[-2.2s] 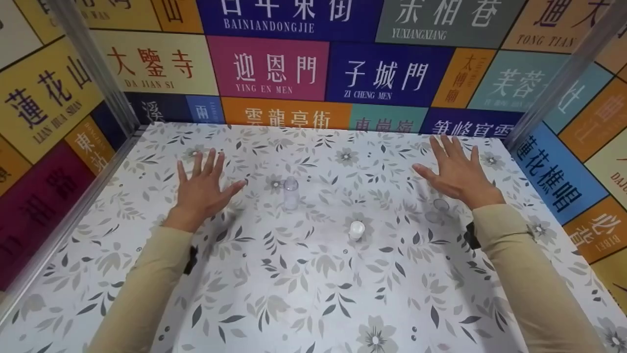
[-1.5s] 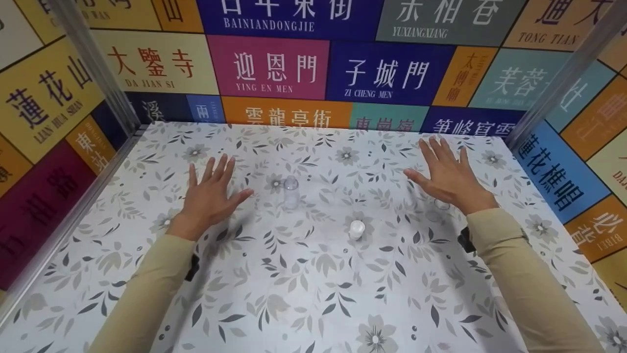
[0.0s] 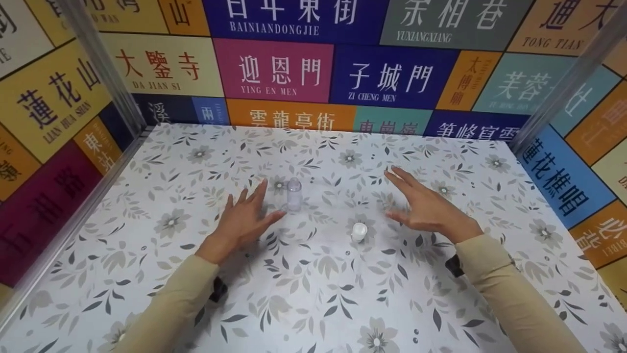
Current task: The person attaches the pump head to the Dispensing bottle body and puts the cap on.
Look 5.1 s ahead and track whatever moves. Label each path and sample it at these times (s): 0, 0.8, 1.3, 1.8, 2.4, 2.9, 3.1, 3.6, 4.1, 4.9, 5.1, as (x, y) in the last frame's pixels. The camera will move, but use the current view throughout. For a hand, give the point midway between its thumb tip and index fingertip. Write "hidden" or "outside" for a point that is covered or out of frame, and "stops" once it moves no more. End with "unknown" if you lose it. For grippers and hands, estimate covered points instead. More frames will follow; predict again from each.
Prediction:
white pump head: (359, 233) (359, 233) (359, 233) (359, 233) (359, 233) (358, 231) (358, 232) (356, 233) (354, 231) (347, 214) (343, 209)
left hand: (281, 191) (290, 196) (293, 193) (298, 189) (302, 187) stops
right hand: (391, 188) (375, 210) (366, 219) (363, 222) (362, 222) (360, 225) (361, 227) (359, 229) (356, 228) (347, 210) (344, 205)

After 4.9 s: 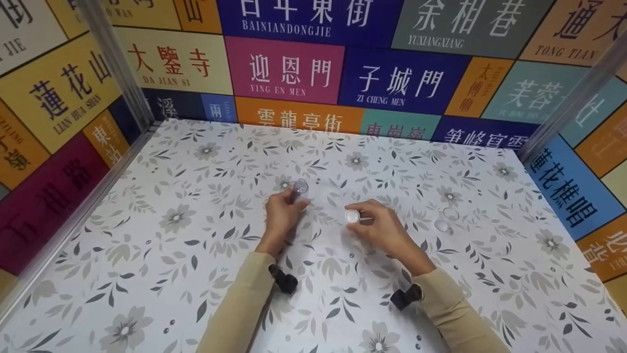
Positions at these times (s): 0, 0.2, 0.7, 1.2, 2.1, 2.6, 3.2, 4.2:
white pump head: (353, 217) (349, 211) (335, 199) (326, 194) (316, 182) (314, 174) (310, 172) (302, 172)
right hand: (352, 212) (350, 207) (341, 196) (328, 188) (316, 176) (317, 170) (315, 160) (307, 166)

